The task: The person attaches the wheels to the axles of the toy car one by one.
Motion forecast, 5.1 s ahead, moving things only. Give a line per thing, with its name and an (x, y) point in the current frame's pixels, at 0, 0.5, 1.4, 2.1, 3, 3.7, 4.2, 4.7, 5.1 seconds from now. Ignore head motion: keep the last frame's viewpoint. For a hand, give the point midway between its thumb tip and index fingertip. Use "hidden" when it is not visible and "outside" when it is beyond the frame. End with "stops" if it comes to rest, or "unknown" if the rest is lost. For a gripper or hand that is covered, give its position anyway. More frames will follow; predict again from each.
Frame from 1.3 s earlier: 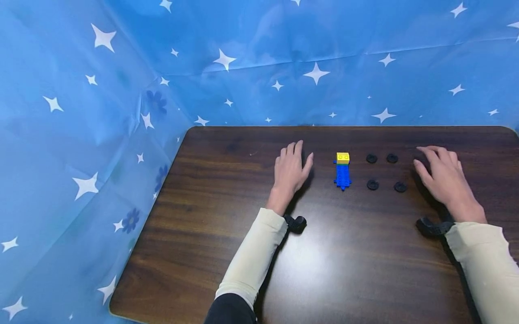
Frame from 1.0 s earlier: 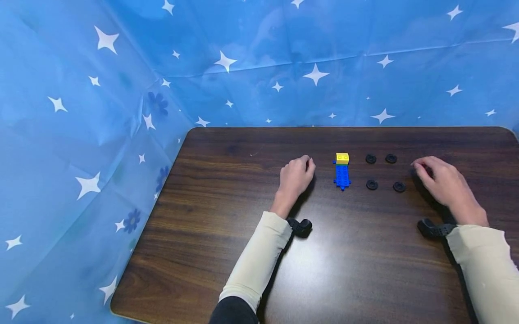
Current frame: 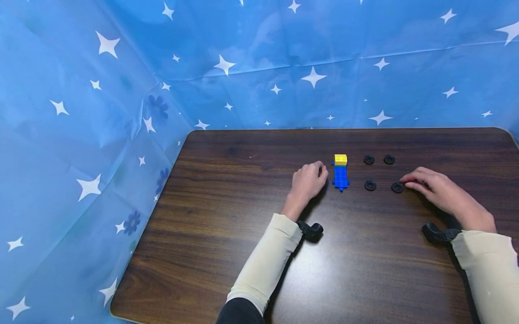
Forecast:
black toy wheel: (397, 187) (397, 187) (397, 187) (396, 187) (396, 187) (388, 181) (382, 177) (376, 172) (375, 172)
left hand: (314, 171) (317, 172) (324, 173) (329, 170) (328, 170) (327, 170) (327, 170) (327, 168) (331, 167)
right hand: (388, 181) (386, 184) (381, 186) (382, 186) (382, 186) (374, 181) (368, 177) (363, 172) (363, 171)

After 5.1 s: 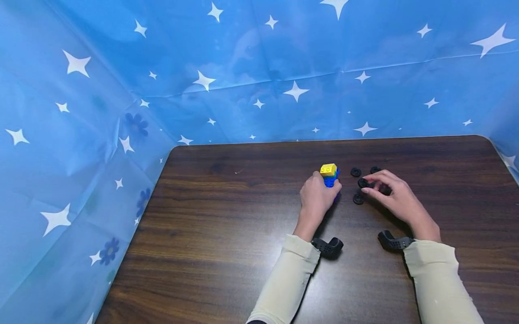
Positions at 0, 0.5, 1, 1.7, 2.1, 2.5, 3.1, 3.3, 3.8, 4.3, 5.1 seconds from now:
blue and yellow toy car: (329, 180) (338, 178) (334, 179) (335, 183) stops
black toy wheel: (362, 183) (360, 184) (360, 185) (357, 179) (355, 179) (355, 179) (353, 181) stops
left hand: (318, 179) (326, 181) (323, 180) (325, 183) (328, 185) stops

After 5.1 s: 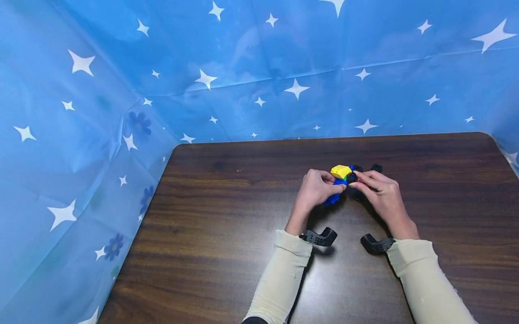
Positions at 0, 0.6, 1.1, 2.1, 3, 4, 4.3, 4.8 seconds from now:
blue and yellow toy car: (338, 183) (340, 182) (338, 183) (329, 181) stops
black toy wheel: (351, 178) (351, 174) (350, 177) (340, 173) stops
left hand: (329, 184) (330, 183) (328, 184) (320, 182) stops
right hand: (341, 177) (341, 175) (340, 176) (350, 188) (348, 192) (345, 194) stops

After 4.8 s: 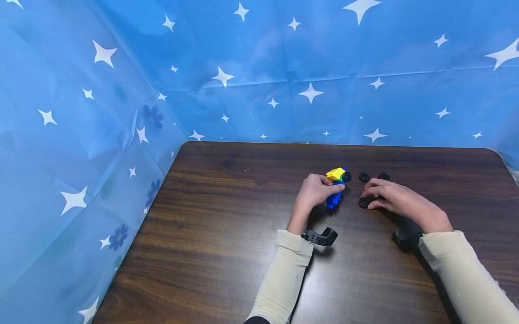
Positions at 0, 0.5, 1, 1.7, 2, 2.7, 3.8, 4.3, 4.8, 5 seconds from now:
black toy wheel: (346, 176) (346, 176) (344, 173) (346, 174) (345, 176) (348, 177) (347, 171) (342, 169) stops
black toy wheel: (364, 202) (359, 200) (353, 197) (350, 196) (347, 199) (344, 200) (346, 196) (344, 193) stops
left hand: (328, 187) (327, 188) (325, 187) (326, 187) (325, 189) (328, 187) (329, 182) (326, 178) stops
right hand: (351, 200) (348, 198) (343, 195) (341, 196) (339, 199) (335, 200) (335, 196) (335, 193) stops

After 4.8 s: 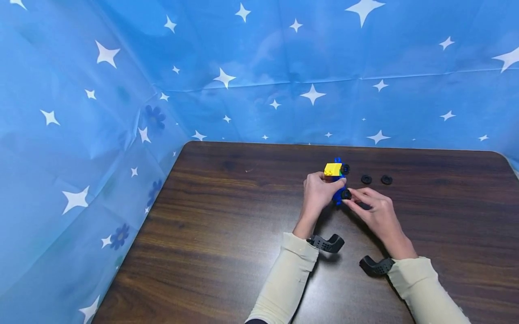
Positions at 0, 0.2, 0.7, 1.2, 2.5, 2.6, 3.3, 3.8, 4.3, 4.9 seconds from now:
blue and yellow toy car: (337, 182) (337, 181) (337, 179) (338, 182) (355, 204) (357, 204) (362, 207) (361, 209) (344, 192) (331, 188)
black toy wheel: (345, 194) (345, 193) (348, 189) (351, 191) (363, 196) (365, 196) (372, 199) (369, 200) (345, 179) (327, 174)
left hand: (327, 178) (328, 177) (327, 175) (324, 171) (345, 200) (346, 202) (352, 203) (350, 206) (334, 190) (322, 181)
right hand: (336, 194) (336, 193) (337, 190) (339, 190) (354, 194) (355, 194) (361, 197) (360, 195) (368, 193) (381, 193)

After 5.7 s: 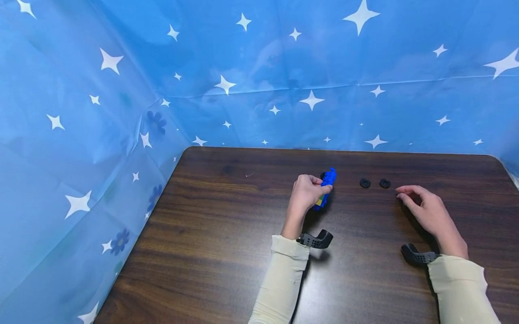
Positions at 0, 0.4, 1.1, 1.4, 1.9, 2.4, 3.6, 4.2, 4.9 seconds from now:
blue and yellow toy car: (325, 190) (326, 190) (325, 192) (325, 193) (323, 194) (323, 194) (327, 195) (330, 196) (336, 197)
black toy wheel: (323, 176) (322, 176) (322, 180) (322, 181) (321, 181) (320, 181) (323, 182) (327, 182) (332, 184)
black toy wheel: (384, 184) (384, 184) (384, 184) (384, 184) (384, 184) (384, 183) (375, 182) (367, 185) (361, 187)
left hand: (317, 185) (317, 185) (316, 188) (316, 189) (314, 189) (314, 191) (317, 191) (321, 191) (326, 192)
right hand: (383, 190) (379, 186) (374, 182) (374, 181) (373, 180) (370, 182) (363, 182) (354, 186) (349, 188)

